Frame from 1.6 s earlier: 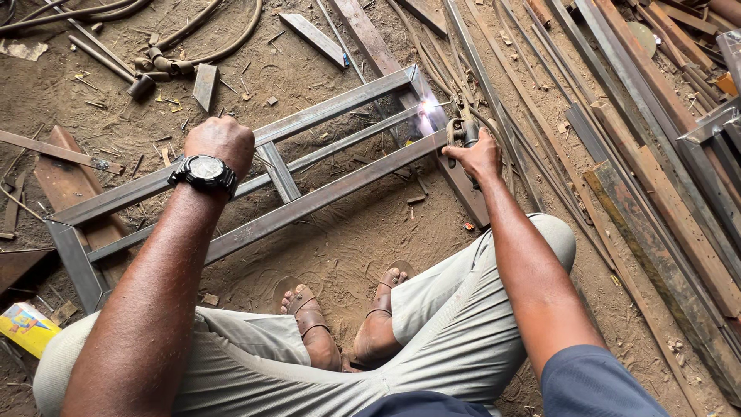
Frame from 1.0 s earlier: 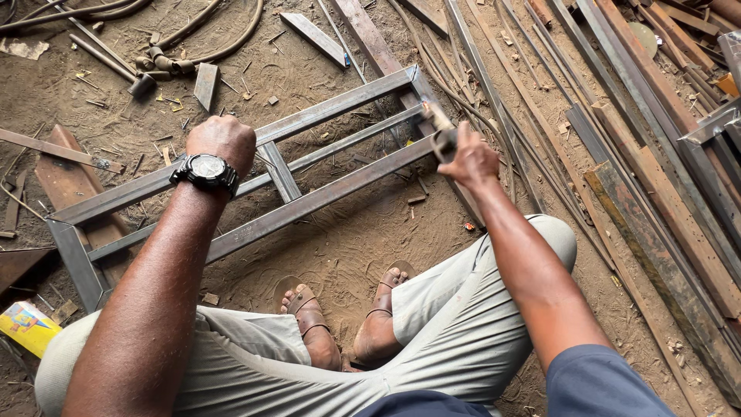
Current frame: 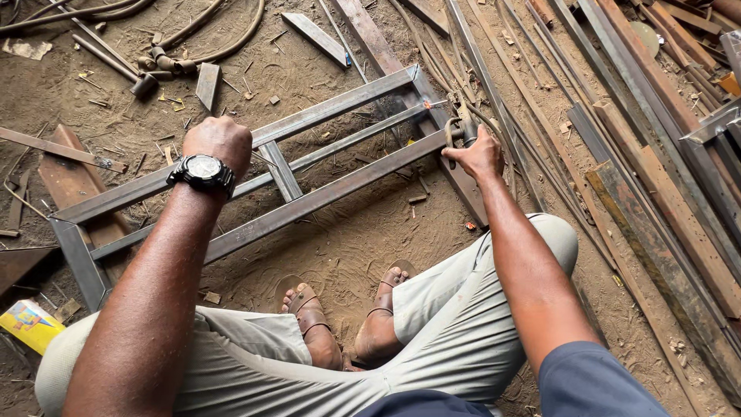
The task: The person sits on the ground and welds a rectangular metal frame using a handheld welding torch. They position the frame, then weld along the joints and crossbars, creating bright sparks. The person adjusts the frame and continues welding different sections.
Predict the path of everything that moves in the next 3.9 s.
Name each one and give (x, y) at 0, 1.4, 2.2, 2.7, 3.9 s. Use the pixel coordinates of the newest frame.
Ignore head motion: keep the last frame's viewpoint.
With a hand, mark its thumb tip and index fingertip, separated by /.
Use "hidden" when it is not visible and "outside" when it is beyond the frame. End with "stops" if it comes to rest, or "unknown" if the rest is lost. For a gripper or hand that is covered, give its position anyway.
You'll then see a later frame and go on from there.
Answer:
welding electrode holder with cable: (464, 125) (479, 113) (504, 147) (495, 148) (493, 150)
right hand: (436, 148)/(483, 115) (446, 135)/(485, 115) (484, 177)/(524, 137) (477, 178)/(513, 138) (474, 181)/(511, 139)

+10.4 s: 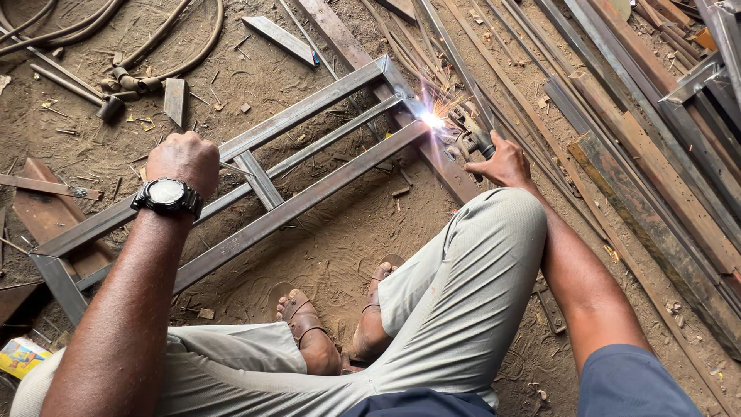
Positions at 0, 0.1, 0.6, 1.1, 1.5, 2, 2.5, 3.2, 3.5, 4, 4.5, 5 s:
welding electrode holder with cable: (477, 139) (477, 138) (477, 139) (477, 140) (479, 138) (479, 140) (479, 140) (478, 139) (487, 133) (514, 108) (407, 122) (298, 130)
thin spare welding rods: (215, 162) (215, 161) (215, 163) (216, 163) (216, 163) (216, 162) (217, 162) (216, 163) (201, 153) (176, 136) (156, 50) outside
left hand: (204, 162)/(200, 164) (206, 164)/(200, 165) (206, 164)/(201, 166) (206, 162)/(203, 164) (205, 164)/(201, 164) (207, 163)/(201, 162) (206, 164)/(201, 164) (205, 163)/(200, 165) (203, 159)/(202, 161) (174, 146)/(171, 143) (162, 60)/(173, 59) (73, 125)/(64, 113)
right hand: (459, 167)/(495, 124) (459, 167)/(496, 125) (460, 166)/(496, 126) (459, 166)/(496, 122) (459, 166)/(496, 123) (460, 168)/(496, 125) (459, 168)/(497, 125) (460, 167)/(497, 127) (471, 160)/(503, 118) (522, 156)/(530, 86) (440, 169)/(420, 106) (314, 165)/(313, 126)

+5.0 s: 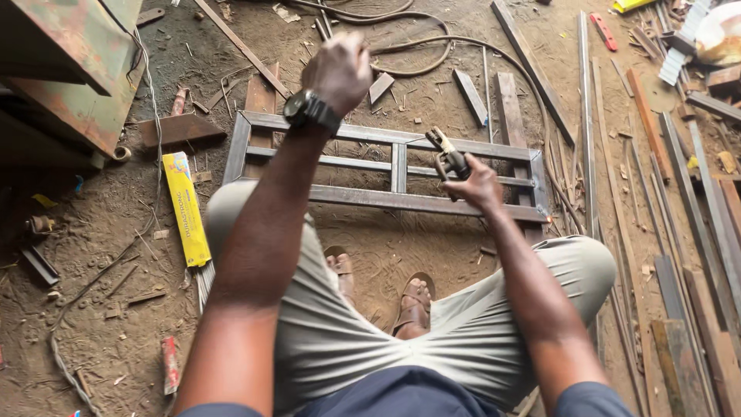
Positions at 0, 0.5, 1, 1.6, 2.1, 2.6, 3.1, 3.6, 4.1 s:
welding electrode holder with cable: (449, 155) (429, 153) stops
thin spare welding rods: (329, 32) (326, 141) (327, 141) (332, 128) stops
left hand: (362, 57)/(360, 48) (316, 120)/(316, 127) (319, 131)/(310, 134) (338, 141)/(329, 143) stops
right hand: (442, 184)/(459, 160) (421, 184)/(441, 154) (420, 182)/(437, 157) (420, 182)/(436, 157) (420, 183)/(436, 159) (419, 185)/(440, 157) (419, 186)/(438, 161) stops

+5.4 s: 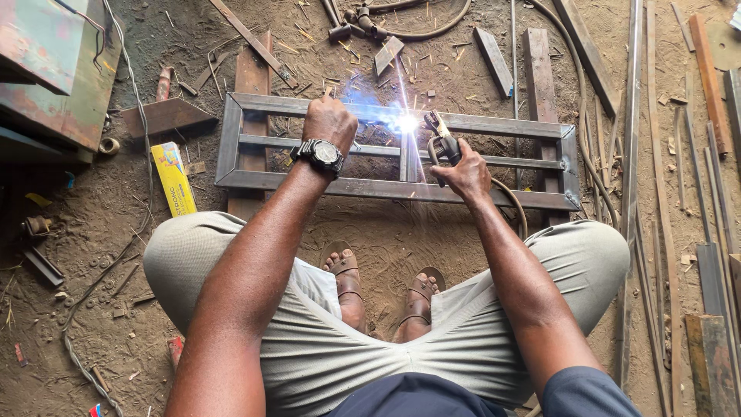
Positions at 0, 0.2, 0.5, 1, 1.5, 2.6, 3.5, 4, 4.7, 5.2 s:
welding electrode holder with cable: (443, 139) (444, 138) (444, 138) (445, 139) (445, 138) (445, 138) (450, 138) (440, 193) stops
thin spare welding rods: (330, 107) (331, 107) (331, 107) (331, 106) (331, 106) (330, 106) (331, 100) (341, 86) (341, 91) (344, 91)
left hand: (341, 127)/(335, 125) (341, 128)/(336, 125) (342, 127)/(336, 125) (339, 130)/(332, 126) (341, 127)/(335, 126) (341, 127)/(335, 126) (342, 124)/(330, 125) (354, 109)/(340, 105) (357, 113)/(348, 106) (363, 113)/(353, 108)
right hand: (433, 168)/(454, 144) (434, 170)/(453, 145) (434, 168)/(454, 145) (433, 166)/(454, 145) (435, 166)/(453, 146) (434, 168)/(452, 148) (436, 171)/(459, 142) (439, 228)/(461, 193) (433, 231)/(455, 193) (433, 231)/(457, 193)

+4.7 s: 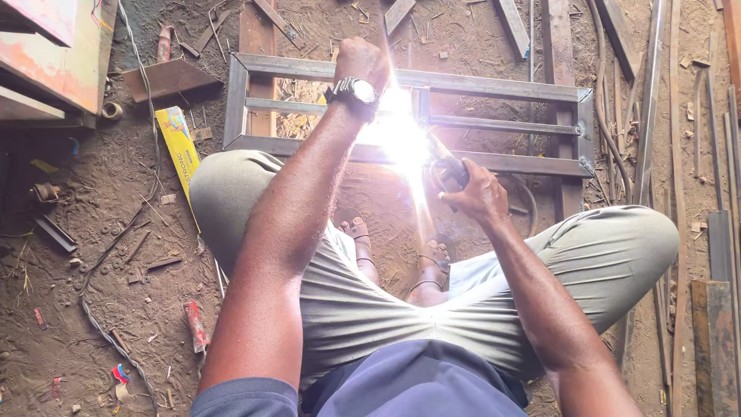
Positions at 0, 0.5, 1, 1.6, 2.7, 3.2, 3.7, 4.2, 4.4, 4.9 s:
welding electrode holder with cable: (447, 161) (448, 161) (448, 161) (449, 161) (453, 162) (451, 162) (456, 163) (453, 162) (471, 156) (454, 160)
right hand: (443, 198)/(466, 160) (443, 199)/(468, 160) (443, 200)/(468, 161) (444, 199)/(469, 162) (447, 199)/(473, 162) (447, 199)/(472, 163) (453, 196)/(475, 167) (452, 196)/(467, 163) (462, 187)/(489, 162) (450, 196)/(475, 160)

